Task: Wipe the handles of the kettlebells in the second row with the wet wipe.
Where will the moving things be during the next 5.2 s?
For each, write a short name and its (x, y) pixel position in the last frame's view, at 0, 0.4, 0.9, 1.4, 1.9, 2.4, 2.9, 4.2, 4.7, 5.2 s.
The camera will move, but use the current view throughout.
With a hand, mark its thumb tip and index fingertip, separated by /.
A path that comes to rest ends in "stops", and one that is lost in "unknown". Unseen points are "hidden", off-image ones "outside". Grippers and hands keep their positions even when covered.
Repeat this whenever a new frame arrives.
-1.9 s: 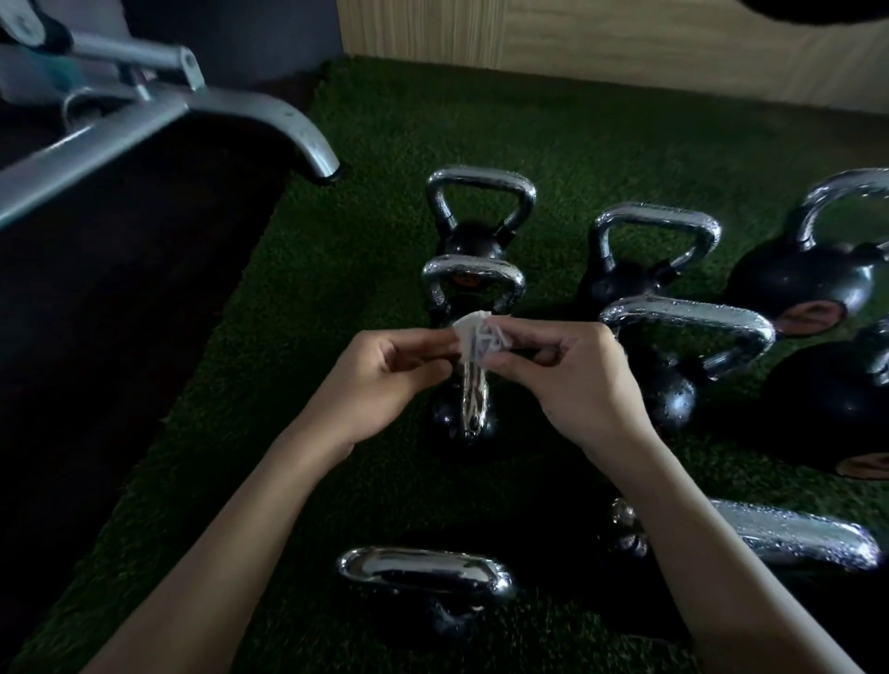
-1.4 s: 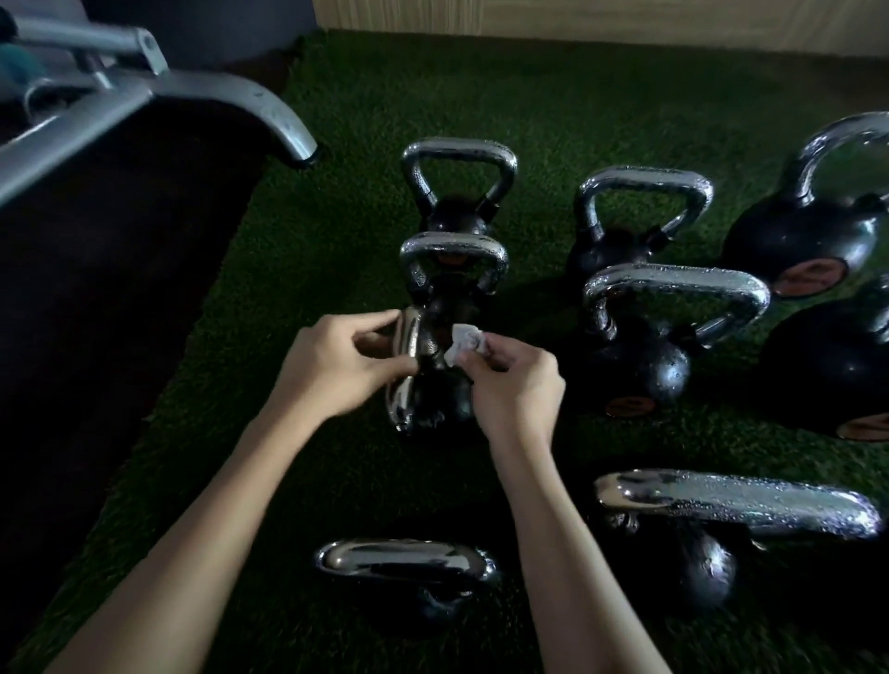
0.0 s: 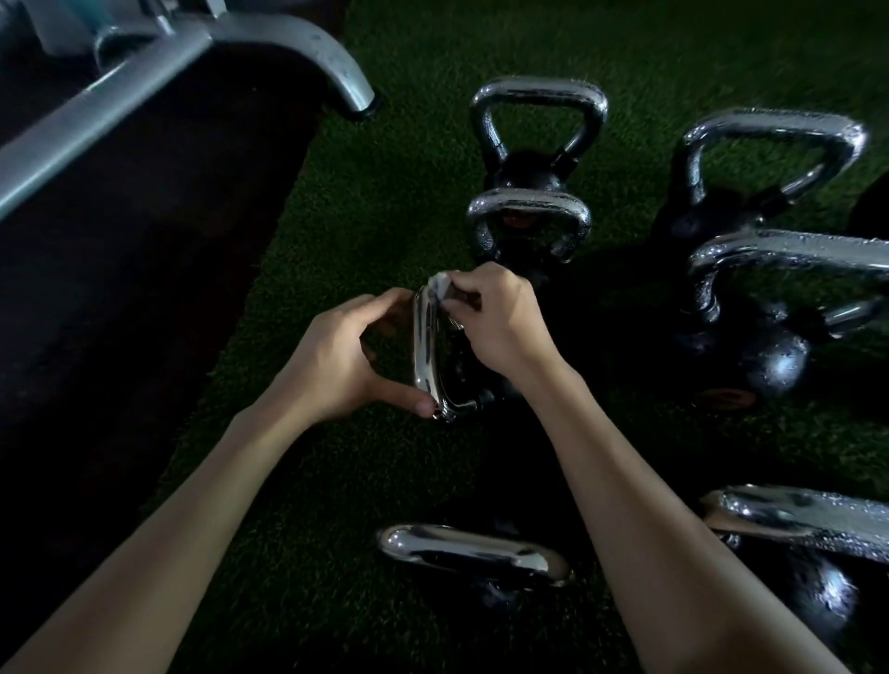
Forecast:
white wet wipe: (440, 288) (431, 301) (424, 372) (454, 393) (445, 378) (443, 369) (442, 340) (595, 291) (545, 290) (553, 316)
small black kettlebell with chrome handle: (457, 364) (450, 361) (449, 356) (451, 360) (455, 355) (453, 354) (449, 355) (507, 365) (501, 364) (492, 360)
left hand: (436, 416)/(430, 296) (421, 410)/(416, 297) (417, 410)/(405, 294) (412, 409)/(403, 296) (425, 412)/(413, 294) (425, 405)/(410, 291) (420, 405)/(408, 291) (466, 381)/(539, 281) (477, 378)/(483, 316) (454, 334)/(478, 293)
right hand: (452, 303)/(440, 292) (433, 308)/(431, 297) (439, 382)/(434, 371) (468, 403)/(452, 386) (454, 382)/(437, 387) (445, 373)/(436, 370) (445, 345)/(437, 341) (611, 277)/(603, 272) (549, 305)/(531, 306) (556, 342)/(562, 340)

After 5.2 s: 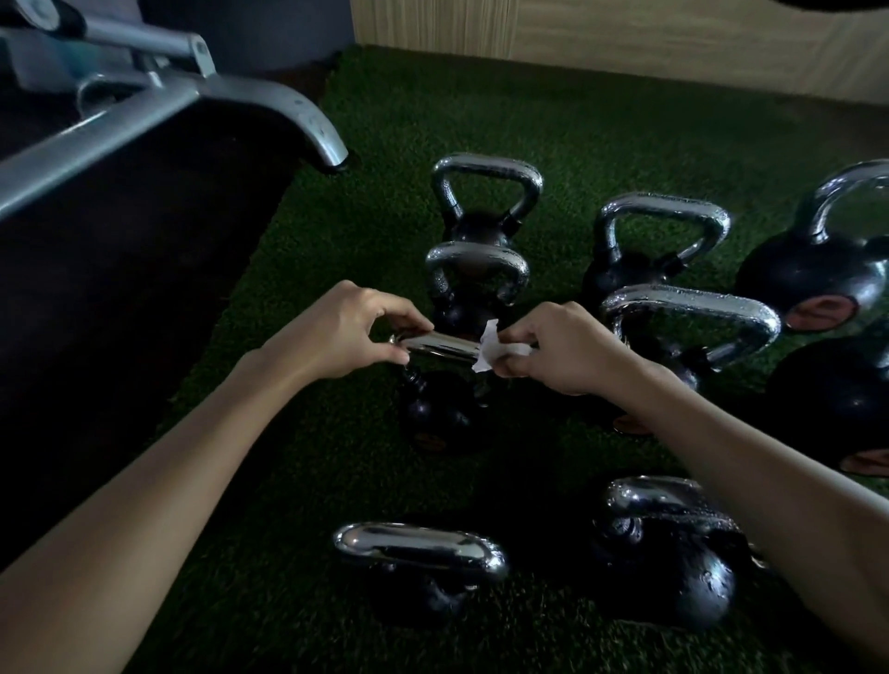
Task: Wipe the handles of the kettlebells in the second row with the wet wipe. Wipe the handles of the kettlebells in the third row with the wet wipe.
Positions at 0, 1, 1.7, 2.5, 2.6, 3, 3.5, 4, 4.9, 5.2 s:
white wet wipe: (493, 347) (497, 208) (490, 239) (503, 251) (483, 251) (494, 248) (484, 254) (469, 280) (491, 211) (472, 231)
small black kettlebell with chrome handle: (474, 288) (474, 288) (467, 272) (485, 275) (485, 277) (483, 274) (464, 278) (440, 287) (476, 273) (476, 273)
left hand: (409, 361)/(431, 326) (437, 239)/(442, 216) (445, 250)/(445, 240) (447, 250)/(448, 243) (447, 255)/(448, 247) (478, 258)/(479, 235) (443, 261)/(446, 241) (399, 273)/(408, 249) (482, 208)/(485, 194) (465, 224)/(466, 218)
right hand: (496, 369)/(501, 368) (501, 220)/(501, 207) (491, 237)/(473, 225) (500, 249)/(492, 241) (483, 248)/(475, 243) (499, 242)/(493, 235) (488, 256)/(486, 243) (469, 286)/(475, 275) (502, 212)/(509, 212) (487, 230)/(501, 225)

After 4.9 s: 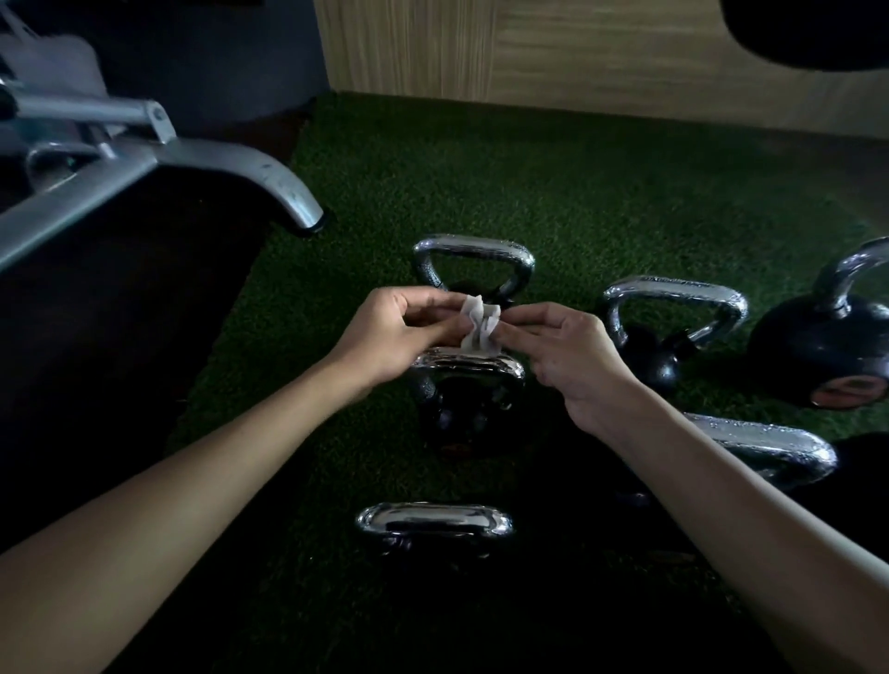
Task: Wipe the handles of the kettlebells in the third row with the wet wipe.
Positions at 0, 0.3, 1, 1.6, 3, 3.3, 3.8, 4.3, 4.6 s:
white wet wipe: (481, 324) (459, 343) (470, 356) (462, 357) (453, 321) (457, 333) (485, 373) (498, 422) (479, 412)
left hand: (470, 324)/(473, 303) (451, 336)/(452, 324) (465, 356)/(471, 325) (451, 364)/(452, 343) (450, 331)/(443, 323) (462, 344)/(449, 336) (496, 381)/(478, 372) (501, 433)/(489, 418) (480, 426)/(473, 402)
right hand: (494, 329)/(502, 322) (477, 345)/(494, 334) (485, 367)/(482, 346) (512, 377)/(510, 366) (494, 406)/(493, 371) (504, 405)/(493, 371) (507, 398)/(493, 376) (506, 398)/(497, 371) (504, 398)/(500, 362)

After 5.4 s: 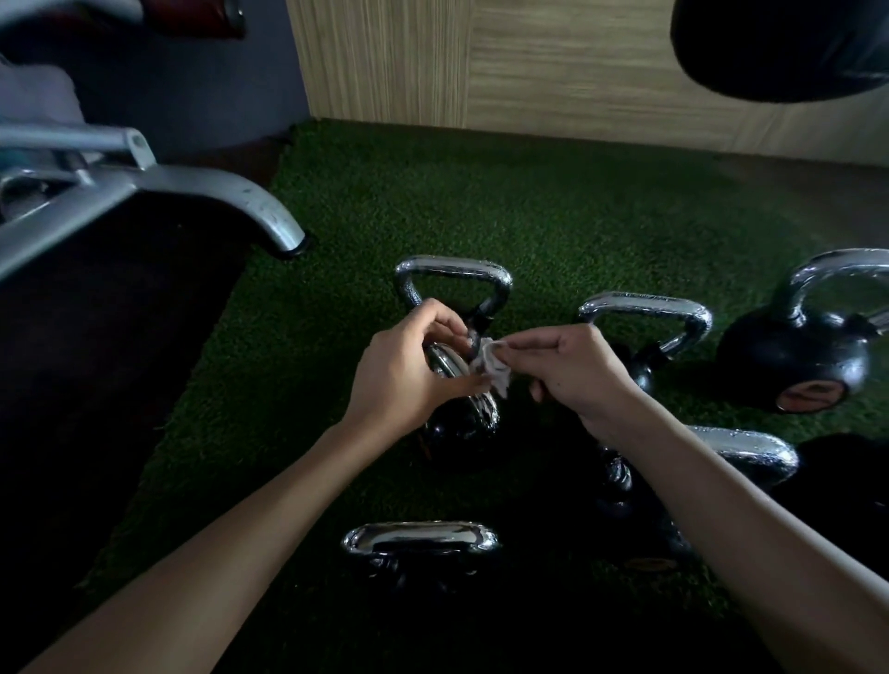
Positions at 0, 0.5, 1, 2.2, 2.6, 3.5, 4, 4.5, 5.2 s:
white wet wipe: (490, 364) (502, 355) (426, 380) (390, 396) (398, 419) (414, 446) (415, 452) (405, 446) (387, 412)
small black kettlebell with chrome handle: (460, 404) (455, 408) (429, 421) (409, 428) (409, 427) (406, 429) (407, 433) stops
left hand: (494, 384)/(464, 339) (478, 385)/(429, 334) (410, 413)/(390, 353) (387, 428)/(368, 362) (383, 419)/(368, 358) (376, 429)/(366, 361) (381, 436)/(368, 364) (382, 444)/(367, 367) (381, 444)/(368, 368)
right hand: (495, 348)/(496, 346) (502, 340)/(506, 333) (423, 370)/(434, 367) (390, 395)/(386, 384) (399, 414)/(389, 398) (411, 441)/(408, 432) (412, 442)/(398, 449) (404, 448)/(391, 439) (399, 415)/(385, 403)

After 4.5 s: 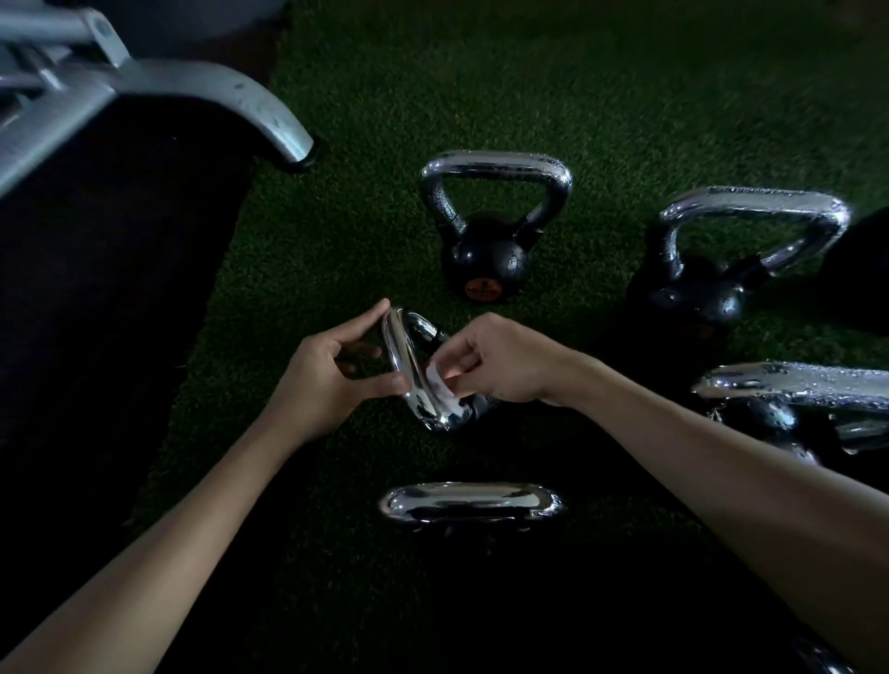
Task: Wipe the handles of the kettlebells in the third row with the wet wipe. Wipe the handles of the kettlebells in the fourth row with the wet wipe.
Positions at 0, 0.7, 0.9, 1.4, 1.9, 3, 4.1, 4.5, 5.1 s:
white wet wipe: (444, 389) (421, 349) (417, 342) (422, 345) (544, 275) (507, 288) (560, 149) (506, 140) (503, 148)
small black kettlebell with chrome handle: (443, 375) (444, 379) (444, 384) (444, 382) (490, 360) (478, 357) (481, 369) stops
left hand: (417, 391)/(395, 298) (417, 390)/(395, 299) (411, 401)/(394, 303) (413, 396)/(394, 300) (496, 348)/(480, 263) (425, 330)/(453, 279) (421, 166)/(439, 151) (426, 152)/(438, 139) (472, 149)/(470, 144)
right hand: (443, 391)/(427, 382) (435, 352)/(418, 340) (432, 342)/(415, 332) (435, 342)/(428, 337) (555, 270)/(556, 255) (511, 306)/(511, 279) (568, 153)/(566, 136) (515, 129)/(499, 129) (498, 134)/(498, 150)

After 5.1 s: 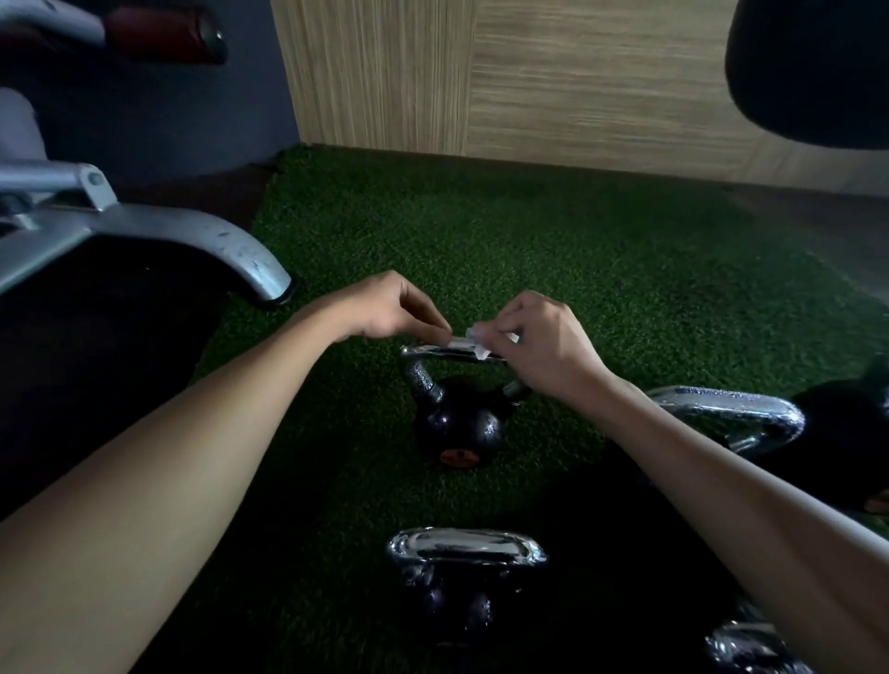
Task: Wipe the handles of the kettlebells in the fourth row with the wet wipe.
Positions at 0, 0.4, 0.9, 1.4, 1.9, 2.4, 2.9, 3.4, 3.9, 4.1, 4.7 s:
white wet wipe: (482, 341) (504, 347) (489, 352) (469, 355) (504, 351) (482, 375) (490, 349) (518, 314) (456, 308) (446, 337) (458, 345)
small black kettlebell with chrome handle: (464, 400) (467, 399) (454, 403) (439, 406) (451, 405) (434, 408) (431, 402) (470, 404) (470, 404) (468, 403) (481, 411)
left hand: (452, 339)/(449, 330) (467, 360)/(470, 335) (439, 369)/(442, 343) (409, 377)/(409, 344) (425, 369)/(429, 339) (387, 377)/(392, 343) (395, 369)/(399, 336) (493, 326)/(493, 297) (459, 315)/(447, 299) (454, 340)/(439, 330) (462, 337)/(468, 324)
right hand: (477, 330)/(477, 340) (497, 352)/(491, 338) (483, 351)/(477, 340) (465, 359)/(473, 336) (496, 360)/(508, 345) (479, 376)/(485, 367) (492, 354)/(495, 345) (517, 319)/(519, 314) (497, 329)/(499, 318) (500, 359)/(495, 331) (517, 381)/(540, 379)

